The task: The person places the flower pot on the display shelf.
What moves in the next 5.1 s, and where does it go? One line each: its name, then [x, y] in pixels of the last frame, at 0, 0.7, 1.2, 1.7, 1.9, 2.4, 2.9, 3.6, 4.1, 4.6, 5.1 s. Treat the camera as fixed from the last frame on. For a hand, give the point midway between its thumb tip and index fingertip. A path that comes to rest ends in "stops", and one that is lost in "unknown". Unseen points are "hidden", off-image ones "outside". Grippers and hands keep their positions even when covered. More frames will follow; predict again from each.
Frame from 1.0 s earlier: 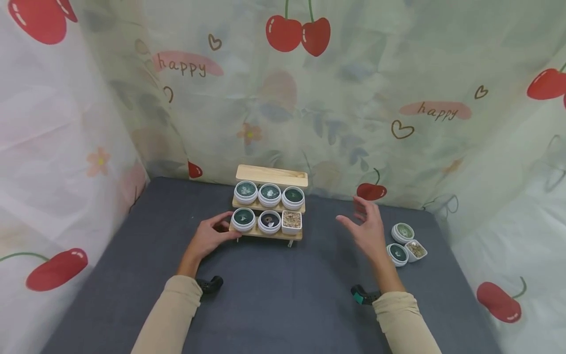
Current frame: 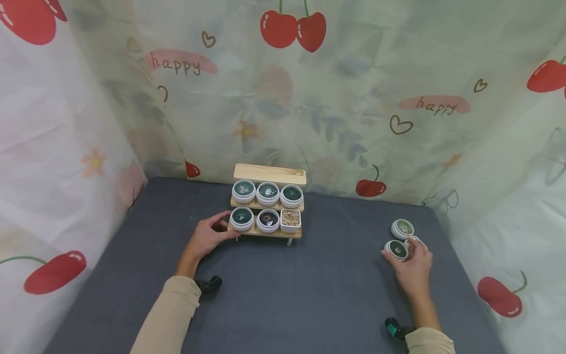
round white pot with dark green top: [396, 251] [389, 244] [351, 215] [311, 181] [294, 174] [256, 164] [247, 164] stops
right hand: [391, 242] [384, 239] [349, 211] [307, 177] [291, 170] [257, 162] [248, 161] [265, 159] [314, 172] [357, 193] [385, 216]

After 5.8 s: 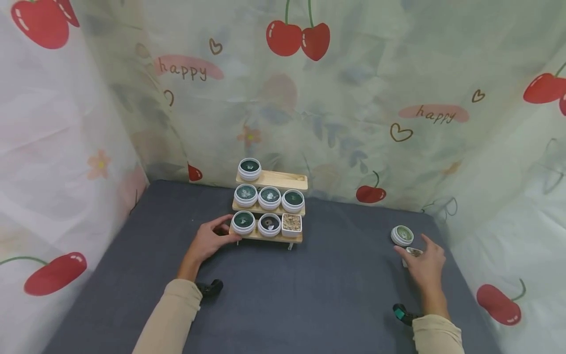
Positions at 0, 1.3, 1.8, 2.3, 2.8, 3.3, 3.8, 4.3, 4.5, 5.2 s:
square white pot with pebbles: [412, 255] [419, 245] [389, 225] [354, 206] [319, 182] [290, 172] [279, 168] [275, 170] stops
right hand: [405, 239] [413, 237] [383, 219] [346, 201] [313, 179] [286, 170] [275, 168] [271, 169] [271, 169] [294, 169]

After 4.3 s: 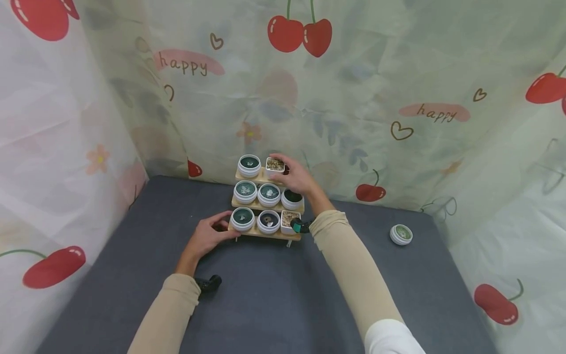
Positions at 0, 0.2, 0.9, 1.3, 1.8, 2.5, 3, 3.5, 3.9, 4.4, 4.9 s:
round white pot with light green top: [402, 234] [402, 234] [402, 234] [402, 234] [402, 234] [402, 234] [401, 233] [400, 231] [384, 212] [359, 193] [322, 177]
right hand: [271, 167] [271, 166] [294, 167] [319, 172] [363, 191] [398, 221] [394, 229] [395, 226] [379, 208] [355, 190] [319, 176]

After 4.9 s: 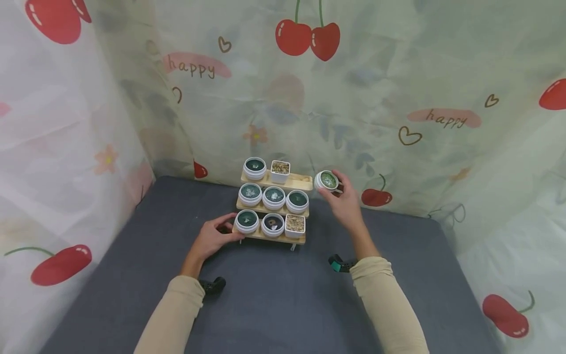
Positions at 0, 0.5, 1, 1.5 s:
round white pot with light green top: [326, 182] [306, 175] stops
right hand: [324, 179] [305, 172] [303, 172] [300, 172]

